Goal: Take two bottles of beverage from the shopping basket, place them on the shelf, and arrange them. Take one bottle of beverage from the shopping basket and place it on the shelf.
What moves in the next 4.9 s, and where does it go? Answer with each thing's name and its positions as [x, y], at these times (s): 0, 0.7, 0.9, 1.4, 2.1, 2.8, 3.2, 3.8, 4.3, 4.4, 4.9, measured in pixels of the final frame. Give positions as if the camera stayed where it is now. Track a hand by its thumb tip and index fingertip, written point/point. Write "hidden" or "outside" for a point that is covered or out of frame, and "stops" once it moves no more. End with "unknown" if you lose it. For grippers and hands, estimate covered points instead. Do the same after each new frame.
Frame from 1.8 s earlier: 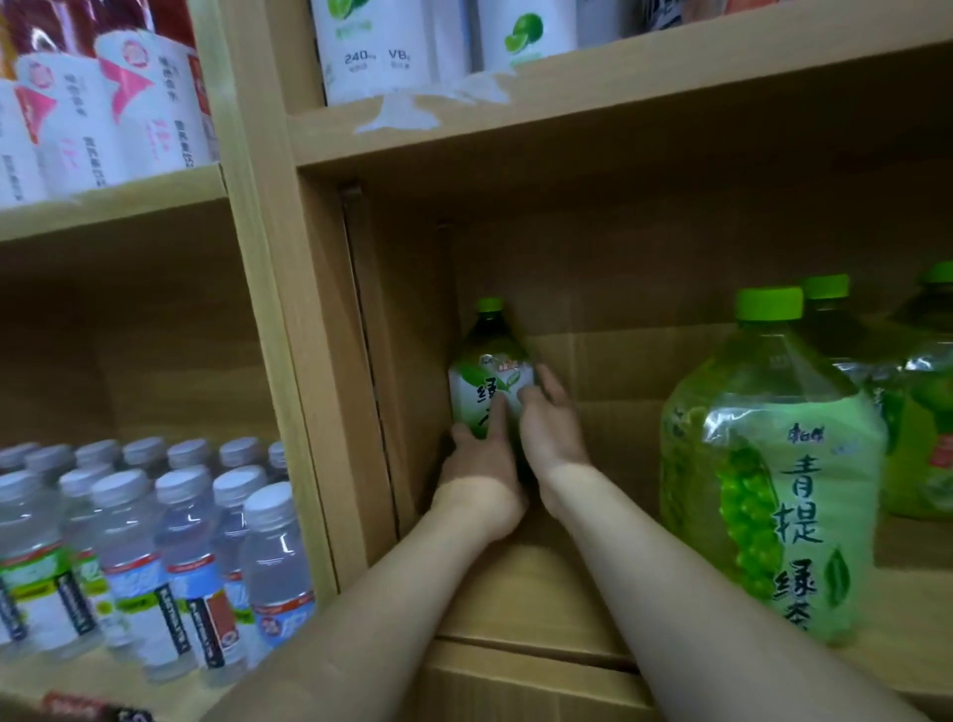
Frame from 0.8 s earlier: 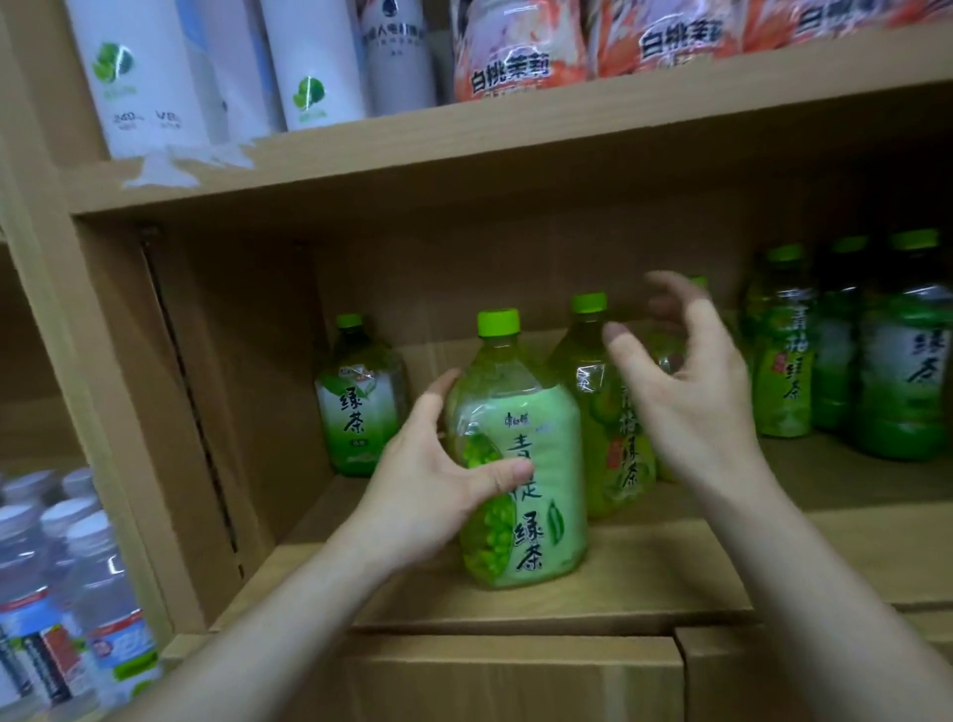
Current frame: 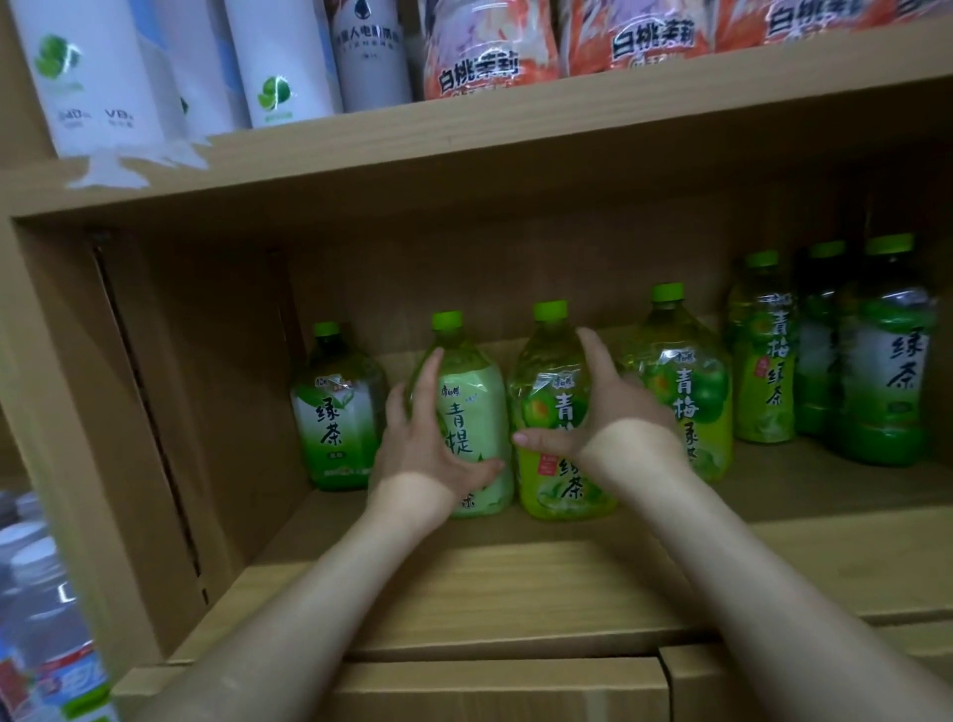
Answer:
large grape green tea bottle with pale label: [462, 424] [454, 389] [448, 389] [452, 396] [472, 394] stops
large yellow-green plum tea bottle: [561, 421] [551, 407] [538, 402] [550, 391] stops
large yellow-green plum tea bottle: [677, 390] [654, 397] [626, 394] [612, 385] [633, 381] [644, 381] stops
left hand: [503, 468]/[441, 347] [557, 441]/[537, 342] [551, 434]/[527, 340] [518, 414]/[447, 336] [536, 408]/[468, 335] outside unknown
right hand: [510, 438]/[582, 322] [598, 403]/[691, 322] [580, 408]/[663, 323] [569, 411]/[651, 325] [600, 410]/[666, 312] outside unknown

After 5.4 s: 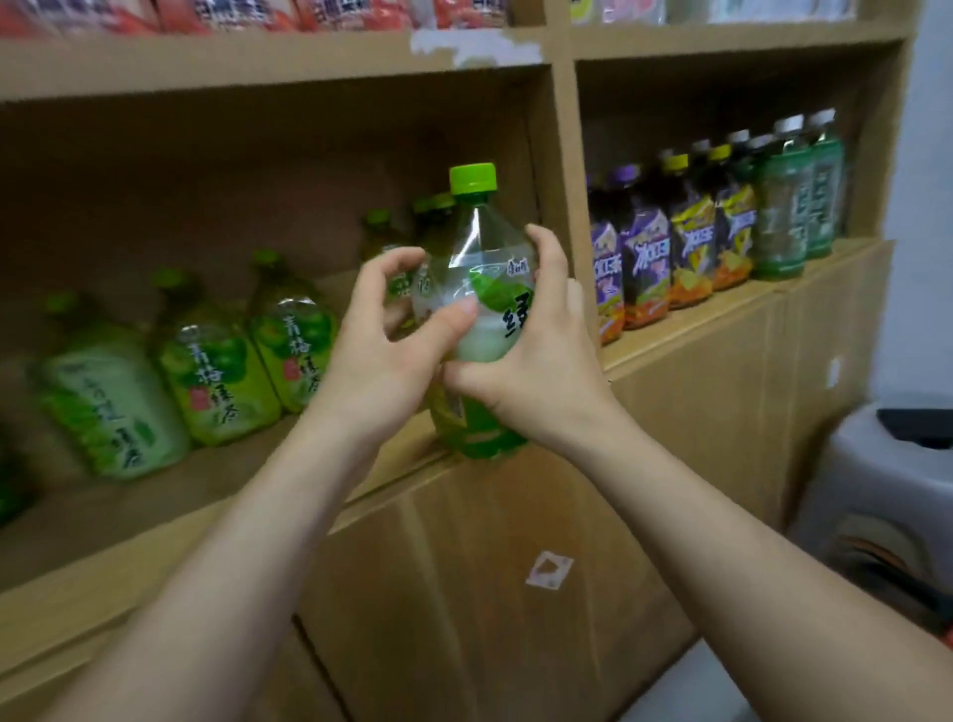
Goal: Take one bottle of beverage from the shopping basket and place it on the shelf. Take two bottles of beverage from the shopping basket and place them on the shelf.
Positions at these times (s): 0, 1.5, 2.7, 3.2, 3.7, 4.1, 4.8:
large green tea bottle with white and green label: [484, 320] [262, 373] outside outside hidden hidden hidden
left hand: [471, 298]/[434, 248] [309, 384]/[238, 301] outside [316, 452]/[341, 445] outside outside outside
right hand: [439, 370]/[526, 222] [303, 411]/[338, 353] outside [343, 464]/[335, 461] outside outside outside

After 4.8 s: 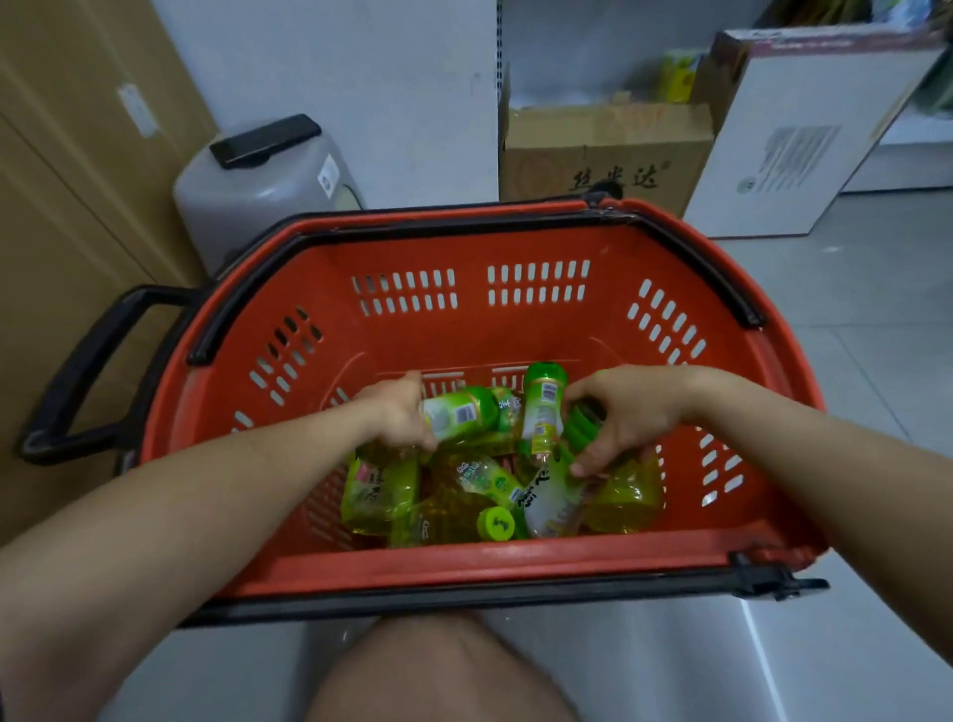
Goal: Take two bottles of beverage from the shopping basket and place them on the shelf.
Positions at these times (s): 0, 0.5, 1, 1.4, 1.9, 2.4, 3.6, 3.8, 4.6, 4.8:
slim green tea bottle: [439, 418] [255, 319] hidden hidden hidden hidden hidden hidden hidden hidden
slim green tea bottle: [558, 484] [495, 219] hidden hidden hidden hidden hidden hidden hidden hidden
large yellow-green plum tea bottle: [444, 524] [444, 524] [444, 524] [444, 524] [444, 524] [444, 524] [444, 524] [444, 524] [497, 407] [562, 353]
left hand: [439, 448]/[418, 385] [302, 360]/[298, 271] unknown
right hand: [574, 474]/[555, 405] [586, 191]/[582, 210] unknown

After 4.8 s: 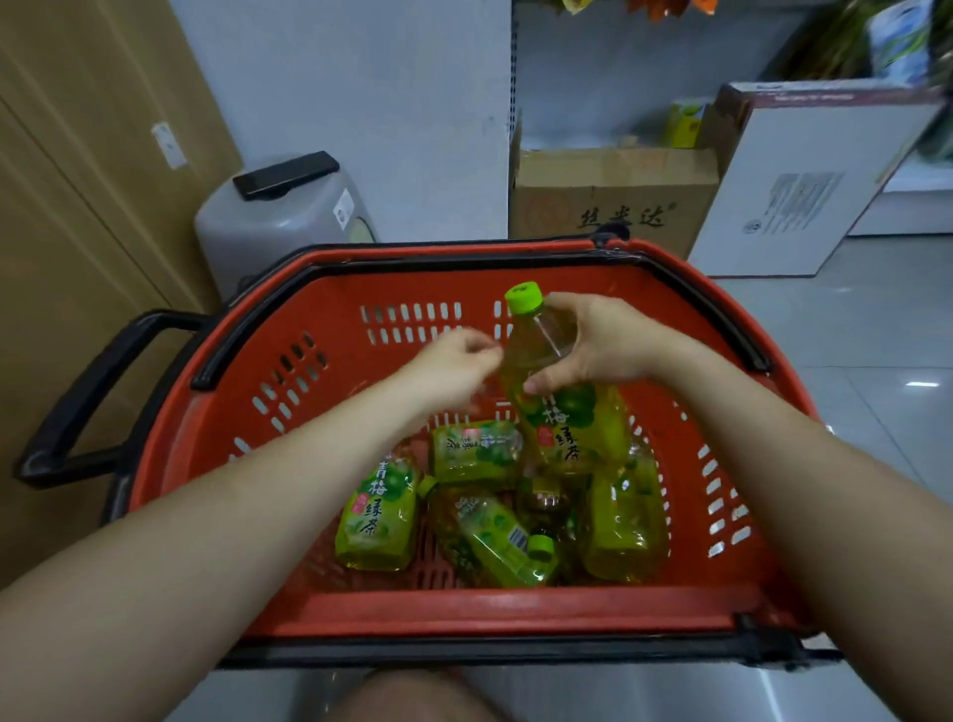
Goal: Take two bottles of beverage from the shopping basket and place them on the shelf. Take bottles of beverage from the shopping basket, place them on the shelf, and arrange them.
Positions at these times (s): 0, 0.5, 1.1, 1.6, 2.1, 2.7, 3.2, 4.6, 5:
large yellow-green plum tea bottle: [563, 390] [593, 369] [458, 335] hidden hidden hidden hidden hidden hidden
slim green tea bottle: [548, 499] [546, 448] [112, 243] hidden hidden hidden hidden hidden hidden
large yellow-green plum tea bottle: [488, 536] [488, 536] [488, 536] hidden hidden hidden hidden [557, 527] [563, 527]
left hand: [498, 349]/[500, 348] [567, 470]/[529, 423] [222, 316]/[224, 243] unknown
right hand: [523, 393]/[528, 306] [552, 362]/[564, 290] [423, 342]/[424, 210] unknown

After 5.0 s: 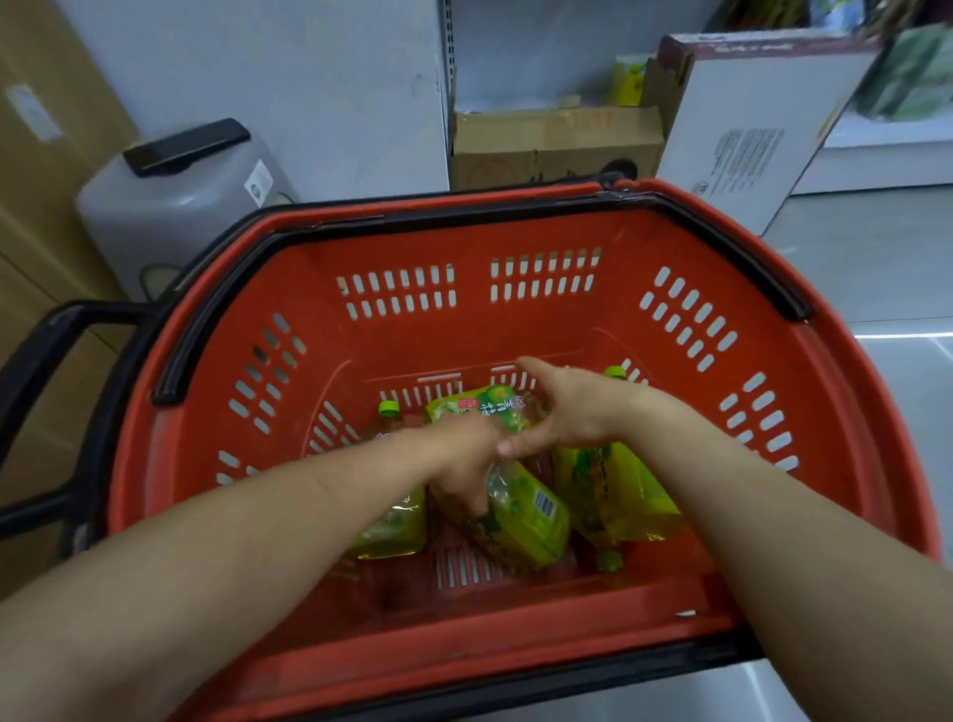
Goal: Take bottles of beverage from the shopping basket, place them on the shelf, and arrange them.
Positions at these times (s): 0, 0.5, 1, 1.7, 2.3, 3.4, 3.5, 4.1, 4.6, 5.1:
large yellow-green plum tea bottle: [509, 514] [410, 313] hidden hidden hidden hidden hidden hidden hidden hidden
left hand: [479, 508]/[494, 459] [381, 269]/[354, 193] outside unknown
right hand: [498, 448]/[516, 352] [435, 378]/[465, 321] outside unknown

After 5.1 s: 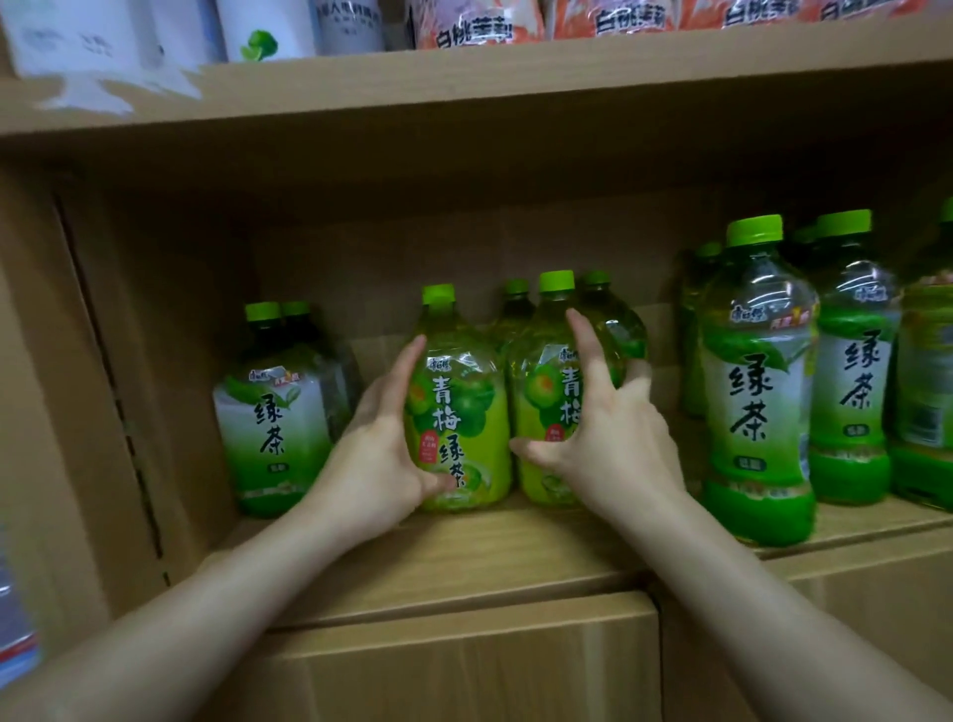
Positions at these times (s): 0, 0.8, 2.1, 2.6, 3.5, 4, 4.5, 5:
slim green tea bottle: [852, 362] [852, 362] [852, 362] [868, 359] [782, 337] [905, 323] stops
slim green tea bottle: [926, 372] [926, 372] outside outside [938, 347] [930, 341] [891, 330] [948, 340]
large yellow-green plum tea bottle: [563, 399] [547, 387] [562, 380] stops
slim green tea bottle: [758, 387] [758, 387] [668, 380] [621, 374] stops
left hand: [463, 485]/[426, 329] [462, 459]/[398, 340] [720, 388]/[611, 284] [919, 400]/[812, 280] [783, 369]/[720, 341] [918, 351]/[852, 327] [677, 388]/[642, 275] [695, 414]/[619, 352]
right hand: [508, 441]/[570, 308] [519, 439]/[550, 305] [883, 368]/outside [903, 389]/outside [877, 387]/outside [880, 395]/[948, 366] [851, 375]/[906, 328] [687, 463]/[716, 384]

